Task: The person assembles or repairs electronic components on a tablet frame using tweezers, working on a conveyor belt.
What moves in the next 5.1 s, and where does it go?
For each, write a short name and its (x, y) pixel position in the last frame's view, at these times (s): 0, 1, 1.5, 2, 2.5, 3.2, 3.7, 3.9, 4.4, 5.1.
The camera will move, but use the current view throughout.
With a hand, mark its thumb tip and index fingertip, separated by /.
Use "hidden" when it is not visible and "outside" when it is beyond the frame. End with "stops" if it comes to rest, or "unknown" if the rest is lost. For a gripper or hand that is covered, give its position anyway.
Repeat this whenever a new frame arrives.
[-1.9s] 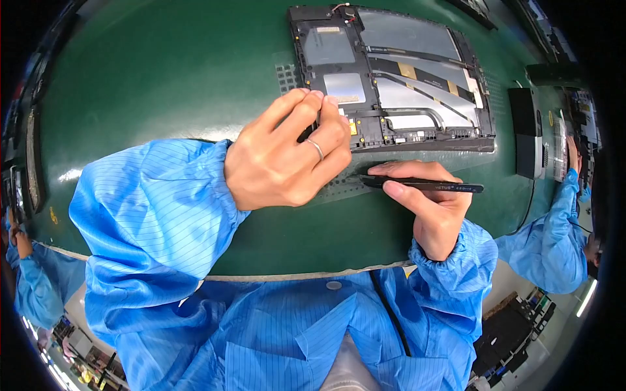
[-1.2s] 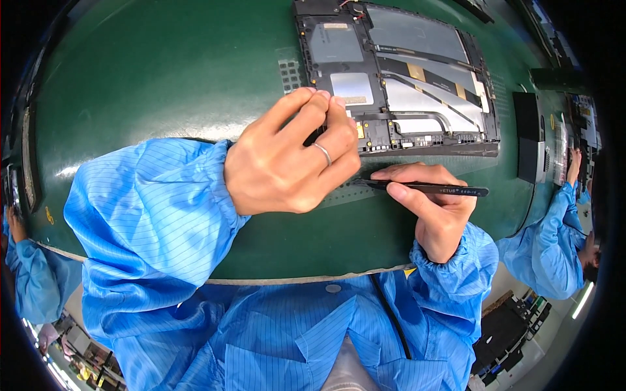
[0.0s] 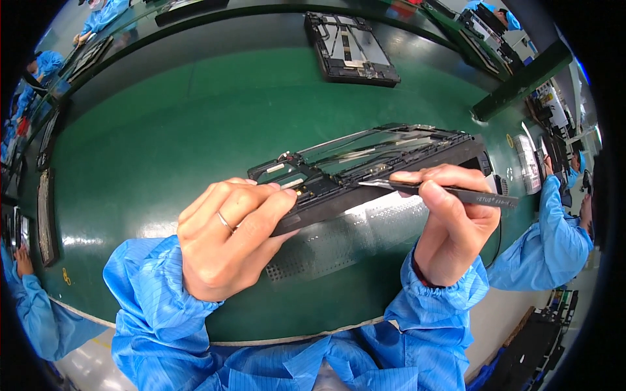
black tweezers: (440, 193) (456, 187) (459, 192) (498, 191) (449, 183) (369, 203) (368, 203) (367, 201) (365, 189) (328, 52)
black tablet frame on foam base: (367, 174) (380, 175) (381, 175) (290, 180) (177, 54) (140, 85) stops
black tablet frame on foam base: (350, 49) (350, 49) (350, 49) (350, 49) (350, 49) hidden hidden hidden hidden (246, 51)
left hand: (279, 228)/(283, 194) (309, 224)/(317, 193) (308, 228)/(319, 192) (213, 249)/(210, 213) (152, 82)/(159, 63) (289, 225)/(297, 191) (298, 258)/(310, 222) (296, 261)/(309, 224) (298, 262)/(309, 221) (222, 73)/(215, 59)
right hand: (425, 194)/(432, 177) (446, 189)/(445, 174) (444, 196)/(449, 177) (496, 192)/(496, 175) (441, 183)/(443, 172) (352, 209)/(350, 199) (349, 211)/(347, 199) (349, 210)/(347, 199) (355, 191)/(355, 186) (322, 49)/(320, 48)

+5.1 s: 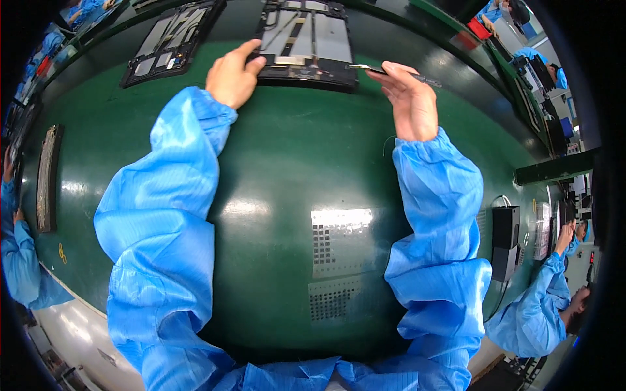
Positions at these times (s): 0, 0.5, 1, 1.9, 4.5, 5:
black tweezers: (396, 73) (472, 92) (551, 276) (502, 363) (499, 378) (498, 378)
black tablet frame on foam base: (305, 44) (388, 60) (498, 242) (465, 331) hidden (454, 353)
left hand: (262, 59)/(257, 41) (350, 99)/(361, 59) (424, 254)/(486, 222) (376, 314)/(413, 308) unknown
right hand: (391, 68)/(387, 65) (479, 89)/(471, 81) (561, 277)/(562, 263) (489, 362)/(509, 353) (488, 377)/(507, 368) (485, 376)/(506, 368)

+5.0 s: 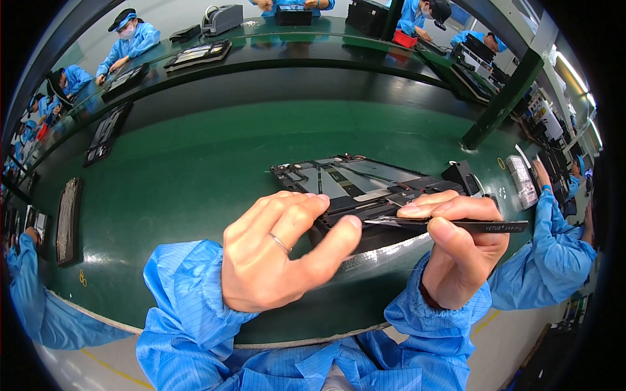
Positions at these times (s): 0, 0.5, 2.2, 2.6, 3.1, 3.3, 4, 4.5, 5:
black tweezers: (448, 225) (455, 213) (390, 242) (385, 241) (383, 241) (384, 240) (409, 212) (428, 171) (429, 170)
black tablet frame on foam base: (367, 198) (371, 183) (348, 189) (350, 190) (348, 189) (349, 189) (353, 178) (376, 154) (374, 149)
left hand: (332, 247)/(341, 215) (354, 241)/(390, 217) (325, 236)/(328, 227) (331, 239)/(330, 232) (331, 239)/(330, 232) (331, 240)/(330, 233) (324, 232)/(333, 215) (317, 220)/(321, 176) (318, 217)/(325, 176)
right hand: (433, 230)/(443, 210) (423, 204)/(449, 178) (385, 245)/(383, 235) (368, 249)/(367, 240) (366, 247)/(363, 239) (365, 247)/(363, 240) (412, 213)/(407, 207) (424, 170)/(421, 161) unknown

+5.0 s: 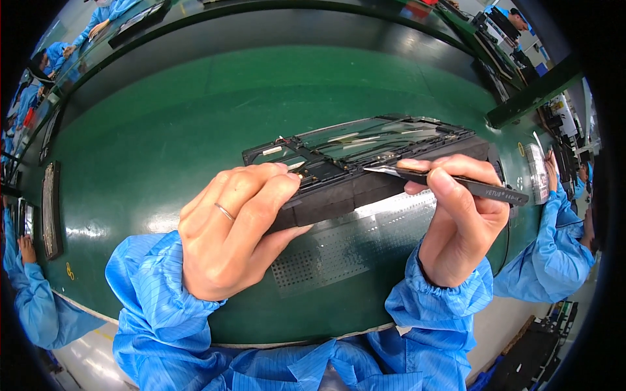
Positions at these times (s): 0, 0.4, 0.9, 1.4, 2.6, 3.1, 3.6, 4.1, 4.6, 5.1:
black tweezers: (448, 186) (450, 184) (450, 184) (454, 179) (444, 197) (387, 216) (369, 220) (363, 213) (349, 205) (330, 233)
black tablet frame on foam base: (364, 164) (365, 166) (384, 165) (398, 158) (264, 45) (236, 46) stops
left hand: (286, 221)/(291, 178) (289, 226)/(291, 179) (286, 229)/(290, 181) (286, 220)/(288, 174) (282, 97)/(283, 70) (263, 202)/(264, 191) (240, 206)/(272, 178) (254, 194)/(259, 155) (267, 208)/(275, 182) (261, 210)/(271, 182)

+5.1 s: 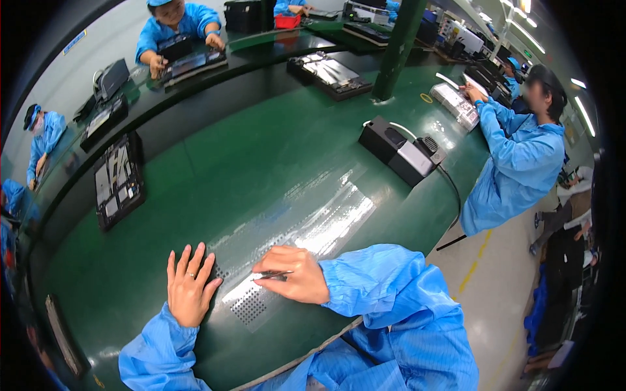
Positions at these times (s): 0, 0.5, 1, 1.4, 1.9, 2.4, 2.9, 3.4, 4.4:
black tweezers: (271, 275) (273, 242) (268, 251) (269, 249) (271, 253) (263, 245) (269, 236) (285, 195) (331, 176)
left hand: (217, 282)/(211, 257) (224, 286)/(222, 262) (240, 304)/(239, 280) unknown
right hand: (261, 281)/(259, 271) (257, 253)/(255, 246) (255, 260)/(254, 254) (256, 258)/(255, 252) (257, 261)/(255, 255) (251, 253)/(248, 250) (249, 247)/(249, 244) (268, 208)/(270, 207) (326, 180)/(321, 180)

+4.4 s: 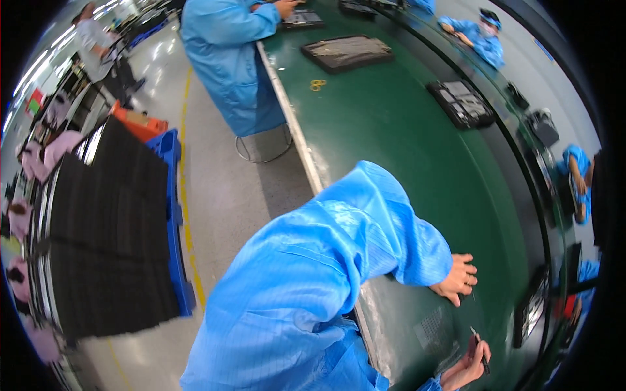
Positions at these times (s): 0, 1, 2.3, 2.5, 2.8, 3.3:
black tweezers: (480, 350) (486, 358) (531, 342) (524, 363) hidden hidden
black tablet frame on foam base: (531, 305) (531, 305) (534, 309) (533, 327) (531, 360) (516, 386)
left hand: (449, 306)/(464, 290) (453, 319)/(467, 304) (508, 304)/(525, 295) (510, 315)/(527, 313) (509, 350)/(530, 345) (485, 385)/(509, 376)
right hand: (479, 346)/(478, 342) (487, 358)/(487, 354) (532, 339)/(532, 335) (526, 366)/(528, 361) unknown

